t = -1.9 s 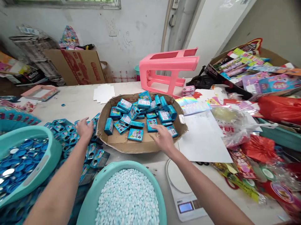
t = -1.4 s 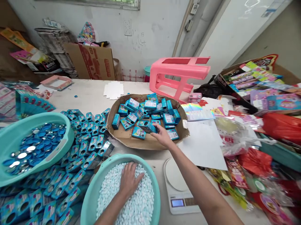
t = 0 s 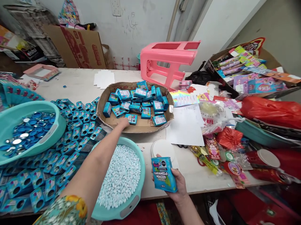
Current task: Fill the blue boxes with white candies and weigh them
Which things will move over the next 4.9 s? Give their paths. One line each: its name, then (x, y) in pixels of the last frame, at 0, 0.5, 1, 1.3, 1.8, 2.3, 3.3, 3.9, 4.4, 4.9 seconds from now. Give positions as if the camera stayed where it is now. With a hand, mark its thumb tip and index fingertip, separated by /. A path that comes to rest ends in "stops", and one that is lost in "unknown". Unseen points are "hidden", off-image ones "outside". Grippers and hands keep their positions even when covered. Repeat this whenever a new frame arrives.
blue candy box: (164, 174) (151, 170) (126, 175) (142, 171) (129, 169) (120, 174) (120, 174) (129, 169) (123, 173) (121, 174)
right hand: (171, 167)/(158, 156) (155, 168)/(145, 156) (116, 195)/(128, 154) (133, 175)/(139, 162) (124, 176)/(128, 167) (115, 182)/(117, 172) (116, 178)/(118, 169) (127, 173)/(132, 163) (122, 178)/(123, 169) (116, 180)/(119, 171)

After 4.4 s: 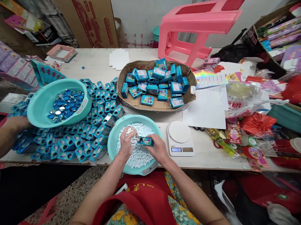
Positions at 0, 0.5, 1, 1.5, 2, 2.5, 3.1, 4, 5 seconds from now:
blue candy box: (145, 141) (145, 141) (145, 141) (142, 138) (152, 140) (148, 139) (153, 141) (183, 128) (183, 128)
blue candy box: (147, 100) (147, 100) (147, 100) (147, 100) (147, 100) (147, 100) (147, 100) (158, 102) (151, 142)
left hand: (136, 131)/(135, 131) (134, 125)/(134, 128) (136, 126)/(137, 128) (137, 124)/(138, 128) (151, 143)/(152, 140) (133, 127)/(135, 132) (136, 127)/(135, 132) (162, 104)/(161, 100) (138, 130)/(138, 132)
right hand: (145, 144)/(146, 138) (141, 145)/(143, 138) (142, 144)/(144, 136) (140, 142)/(142, 135) (153, 143)/(155, 135) (148, 142)/(150, 135) (154, 145)/(158, 136) (186, 134)/(199, 124) (149, 146)/(153, 140)

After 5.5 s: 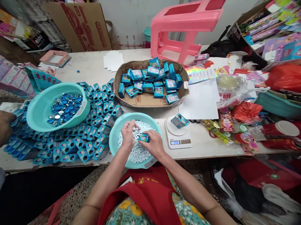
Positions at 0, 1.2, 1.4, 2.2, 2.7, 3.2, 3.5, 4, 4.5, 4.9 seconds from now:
blue candy box: (179, 121) (179, 121) (179, 121) (179, 121) (179, 121) (179, 121) (179, 121) (179, 121) (179, 121) (180, 113)
blue candy box: (143, 137) (152, 136) (154, 131) (142, 139) (143, 138) (143, 135) (145, 135) (144, 136) (164, 138) (190, 132)
left hand: (134, 121)/(135, 126) (141, 124)/(141, 124) (148, 134)/(147, 131) (131, 123)/(131, 123) (134, 121)/(134, 123) (135, 122)/(135, 124) (137, 122)/(137, 124) (141, 120)/(140, 123) (150, 124)/(150, 120) (179, 115)/(180, 110)
right hand: (140, 140)/(142, 134) (149, 139)/(152, 131) (151, 135)/(154, 128) (139, 140)/(140, 134) (139, 140)/(140, 133) (139, 138)/(141, 131) (140, 138)/(142, 131) (141, 139)/(143, 131) (166, 140)/(169, 131) (193, 131)/(197, 126)

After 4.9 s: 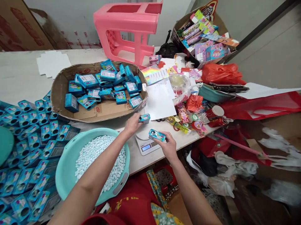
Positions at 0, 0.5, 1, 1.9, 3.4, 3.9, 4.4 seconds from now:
blue candy box: (144, 119) (121, 149) (125, 173) (147, 162) (150, 163) (142, 168) (151, 162)
blue candy box: (157, 136) (147, 128) stops
left hand: (142, 123)/(142, 116) (121, 155)/(119, 143) (115, 158)/(115, 156) (137, 133)/(138, 133) (114, 144)/(113, 146) (114, 161)/(113, 161) (127, 139)/(126, 140)
right hand: (155, 138)/(158, 132) (141, 146)/(148, 130) (122, 184)/(126, 169) (144, 168)/(147, 158) (147, 169)/(149, 161) (138, 174)/(142, 165) (147, 167)/(150, 160)

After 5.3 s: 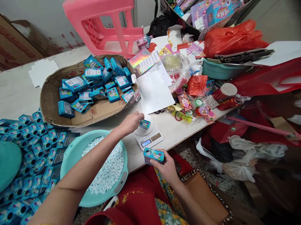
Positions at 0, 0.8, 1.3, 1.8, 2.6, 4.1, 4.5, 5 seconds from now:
blue candy box: (154, 156) (156, 164) (157, 163) (168, 143) (163, 135) (163, 135) (167, 131) (144, 127)
blue candy box: (144, 124) (144, 124) (144, 124) (140, 123) (113, 157) (50, 162) stops
left hand: (138, 122)/(143, 121) (127, 125)/(128, 126) (141, 126)/(142, 116) (139, 126)/(140, 121) (78, 154)/(96, 150) (57, 162)/(50, 160) (100, 153)/(101, 150) (103, 156)/(103, 152)
right hand: (151, 160)/(154, 153) (153, 169)/(157, 160) (153, 167)/(157, 159) (167, 145)/(171, 140) (110, 167)/(112, 154) (129, 141)/(134, 131) (167, 135)/(173, 132) (143, 131)/(148, 124)

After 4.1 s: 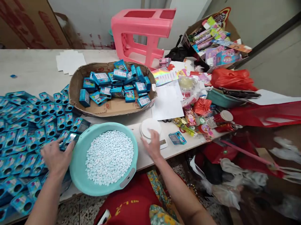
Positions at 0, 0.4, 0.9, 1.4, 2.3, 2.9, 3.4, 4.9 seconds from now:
blue candy box: (177, 138) (177, 137) (157, 129) (156, 128) (128, 143) (127, 141) (141, 134) (149, 130)
blue candy box: (117, 92) (117, 92) (117, 92) (117, 92) (117, 92) (117, 92) (117, 92) (141, 152)
left hand: (76, 141)/(69, 138) (116, 142)/(117, 140) (116, 146)/(115, 143) (118, 143)/(117, 148) (108, 125)/(112, 134) (113, 121)/(116, 128) (110, 135)/(108, 133) (123, 157)/(118, 153)
right hand: (146, 138)/(151, 130) (177, 140)/(181, 139) (157, 132)/(161, 127) (175, 139)/(175, 137) (125, 148)/(128, 140) (124, 145)/(126, 136) (141, 136)/(144, 130) (133, 155)/(135, 148)

